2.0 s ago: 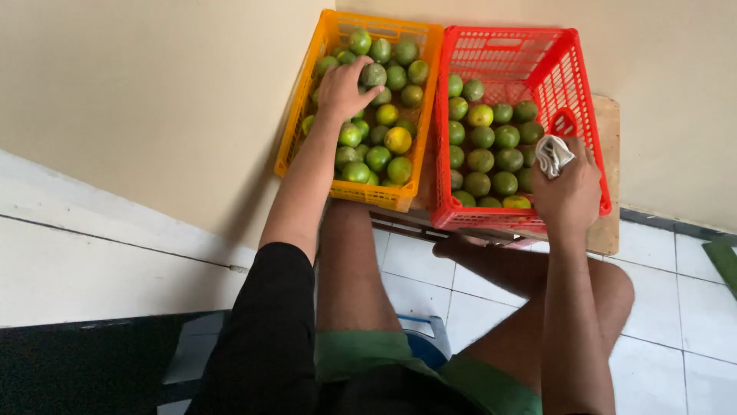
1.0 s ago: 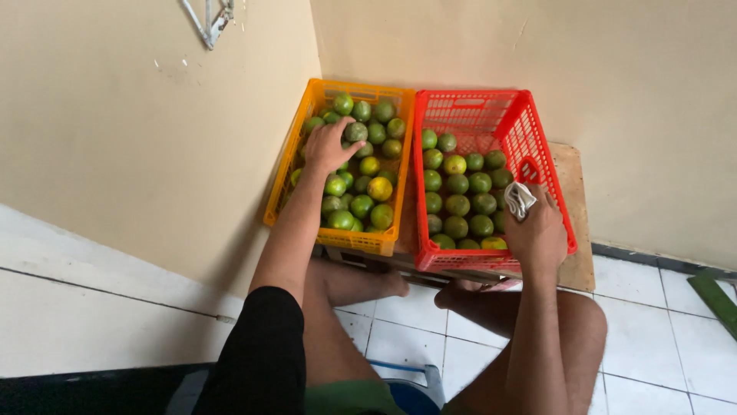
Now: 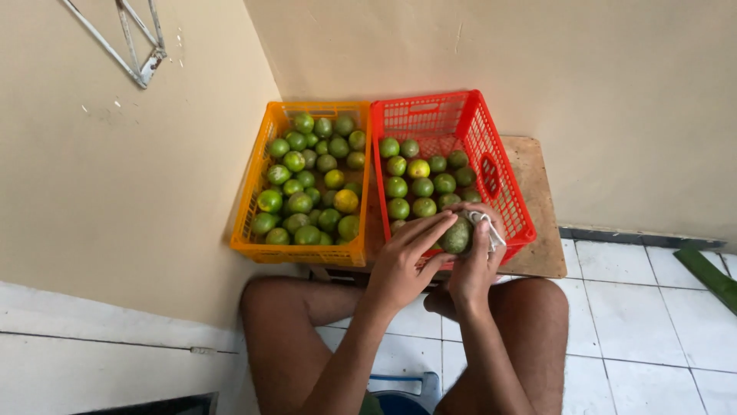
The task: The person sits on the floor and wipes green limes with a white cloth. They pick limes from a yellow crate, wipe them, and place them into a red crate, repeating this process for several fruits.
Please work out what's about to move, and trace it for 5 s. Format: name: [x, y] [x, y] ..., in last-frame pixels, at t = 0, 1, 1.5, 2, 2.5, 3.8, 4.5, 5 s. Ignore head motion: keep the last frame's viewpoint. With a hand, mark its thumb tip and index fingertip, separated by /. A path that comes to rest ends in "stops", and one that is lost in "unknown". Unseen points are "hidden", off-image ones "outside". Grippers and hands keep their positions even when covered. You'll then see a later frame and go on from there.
folded white cloth: [486, 228] [479, 219] [475, 215] [472, 220] [476, 230] [463, 234] [463, 238] [469, 239]
dull green lime: [455, 234] [449, 228] [446, 224] [439, 224] [446, 239] [440, 244] [437, 234] [443, 244]
left hand: [453, 253]/[457, 215] [446, 243]/[447, 208] [451, 241]/[440, 204] [445, 242]/[436, 202] [452, 256]/[448, 215] [437, 260]/[445, 225] [436, 249]/[435, 212] [440, 261]/[446, 225]
right hand: [488, 223]/[471, 207] [478, 208]/[458, 195] [473, 208]/[457, 194] [468, 210]/[452, 197] [467, 219]/[456, 207] [450, 222]/[442, 210] [449, 226]/[441, 214] [454, 228]/[444, 215]

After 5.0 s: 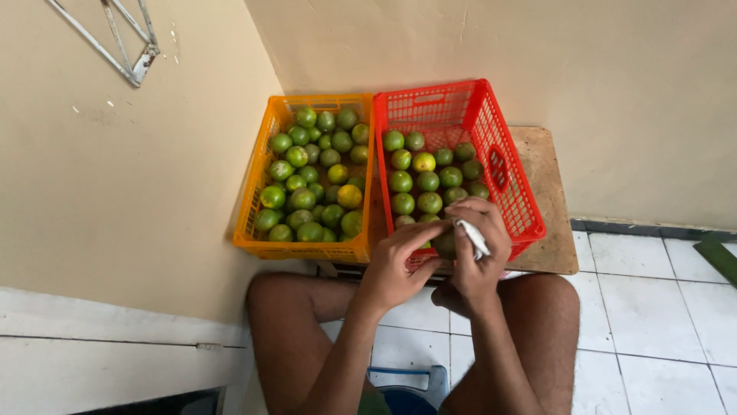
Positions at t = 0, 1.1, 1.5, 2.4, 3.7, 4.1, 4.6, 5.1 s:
folded white cloth: [472, 236] [458, 237] [455, 234] [448, 249] [442, 256] [438, 256] [457, 245] [452, 226]
dull green lime: [446, 241] [431, 222] [427, 229] [425, 245] [421, 249] [418, 243] [430, 250] [414, 233]
left hand: [443, 258]/[449, 222] [436, 242]/[433, 208] [432, 243]/[427, 207] [424, 257]/[428, 225] [425, 262]/[417, 235] [422, 260]/[408, 230] [427, 266]/[420, 231] [422, 253]/[418, 210]
right hand: [457, 225]/[447, 211] [446, 225]/[439, 209] [441, 222]/[439, 202] [437, 234]/[424, 220] [434, 246]/[420, 224] [426, 260]/[425, 224] [420, 246]/[441, 208] [428, 222]/[432, 205]

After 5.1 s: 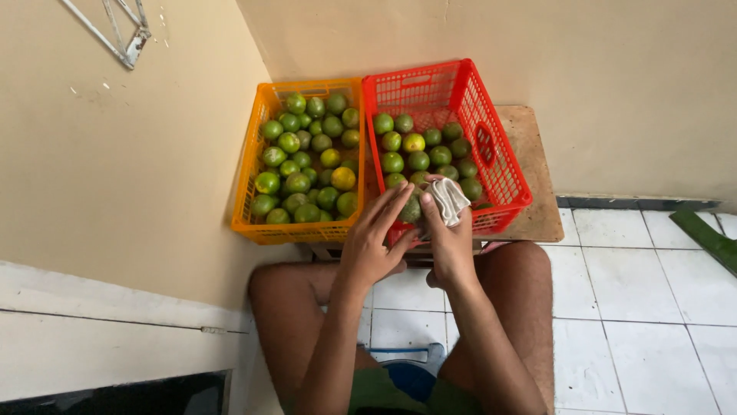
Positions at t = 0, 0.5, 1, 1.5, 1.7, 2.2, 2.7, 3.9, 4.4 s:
folded white cloth: [447, 199] [447, 235] [447, 227] [471, 215] [437, 243] [470, 211] [423, 247] [432, 240] [426, 245]
dull green lime: [411, 207] [422, 228] [419, 218] [385, 199] [418, 221] [433, 215] hidden [414, 238] hidden
left hand: [419, 226]/[414, 184] [434, 239]/[425, 202] [424, 233]/[408, 198] [384, 212]/[373, 186] [424, 230]/[413, 199] [440, 238]/[398, 194] [425, 229]/[418, 206] [419, 251]/[414, 226] [415, 246]/[411, 223]
right hand: [424, 196]/[426, 181] [432, 244]/[418, 215] [439, 230]/[433, 197] [471, 210]/[470, 174] [415, 235]/[409, 217] [452, 214]/[446, 177] [397, 248]/[390, 234] [412, 245]/[400, 215] [410, 254]/[397, 226]

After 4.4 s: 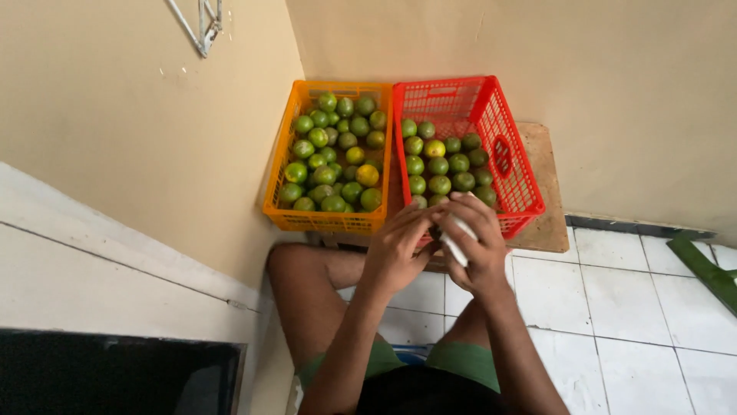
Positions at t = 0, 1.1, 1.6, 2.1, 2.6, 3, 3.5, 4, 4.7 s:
folded white cloth: [457, 236] [484, 210] [477, 198] [463, 219] [468, 191] [468, 173] [475, 175] [464, 174] [484, 168]
dull green lime: hidden [454, 213] [454, 213] [445, 208] [450, 207] [445, 158] [458, 175] [451, 174] [455, 168]
left hand: [442, 239]/[443, 216] [452, 232]/[452, 191] [456, 232]/[453, 190] [446, 225]/[440, 190] [450, 223]/[446, 187] [451, 176]/[446, 139] [455, 190]/[456, 161] [452, 189]/[458, 156] [459, 184]/[455, 150]
right hand: [442, 243]/[431, 217] [472, 202]/[469, 181] [474, 194]/[454, 175] [447, 229]/[437, 198] [472, 183]/[444, 170] [457, 159]/[448, 160] [465, 161]/[455, 153] [444, 176]/[449, 151] [493, 149]/[467, 146]

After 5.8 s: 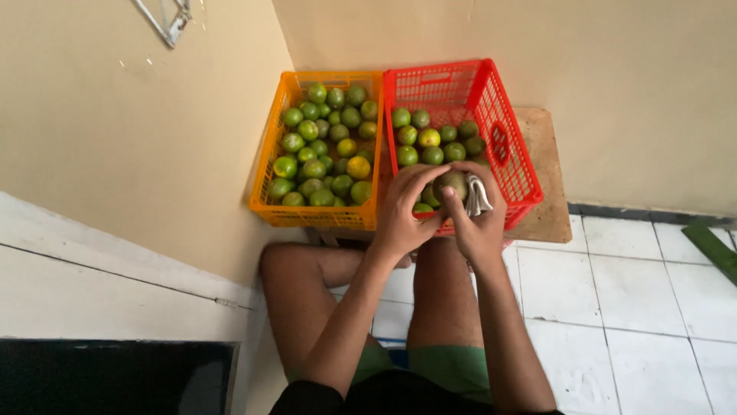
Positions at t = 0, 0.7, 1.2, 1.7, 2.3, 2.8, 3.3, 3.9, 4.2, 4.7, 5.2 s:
folded white cloth: [477, 195] [467, 200] [448, 202] [462, 187] [458, 223] [462, 187] [453, 104] [447, 114] [451, 108] [453, 95] [451, 97]
dull green lime: [450, 187] [439, 191] [441, 193] [444, 195] [435, 178] [430, 167] [445, 102] [438, 114] stops
left hand: [449, 205]/[450, 167] [452, 210]/[443, 175] [437, 221]/[437, 187] [448, 219]/[435, 186] [444, 221]/[447, 206] [432, 196]/[423, 159] [338, 172]/[326, 164] [329, 169]/[314, 160] [326, 171]/[308, 159] [322, 173]/[306, 161] [313, 167]/[301, 151]
right hand: [447, 189]/[457, 163] [450, 204]/[437, 177] [402, 236]/[396, 217] [465, 174]/[429, 158] [441, 212]/[427, 184] [432, 185]/[440, 153] [453, 111]/[449, 89] [445, 119]/[448, 109] [452, 114]/[453, 102] [450, 98]/[457, 92] [449, 101]/[454, 95]

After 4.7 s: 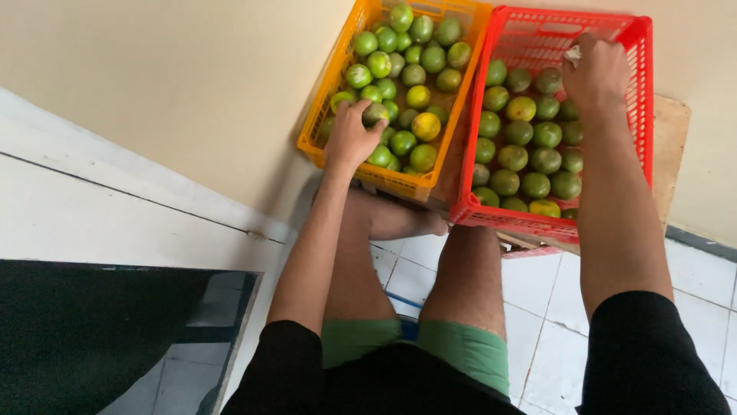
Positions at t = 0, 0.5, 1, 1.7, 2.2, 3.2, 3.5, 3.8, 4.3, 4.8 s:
folded white cloth: [572, 54] [569, 56] [608, 93] [520, 151] [524, 152] [547, 148] [602, 158] [570, 190] [580, 181] [572, 188]
green lime: [375, 115] [373, 103] [376, 106] [377, 114] [376, 115] [398, 103] [579, 157] [573, 163] [562, 174] [555, 180]
left hand: [385, 121]/[370, 101] [378, 112]/[368, 88] [382, 110]/[371, 99] [385, 115]/[370, 106] [385, 116]/[368, 100] [398, 109]/[386, 81] [548, 170]/[580, 131] [544, 201]/[563, 174] [542, 196]/[548, 150] [533, 198]/[546, 157]
right hand: [567, 57]/[580, 50] [565, 61]/[574, 55] [572, 101]/[617, 64] [498, 153]/[519, 143] [503, 154]/[524, 143] [533, 145]/[549, 123] [613, 163]/[620, 126] [533, 204]/[539, 167] [563, 199]/[570, 150] [545, 201]/[551, 162]

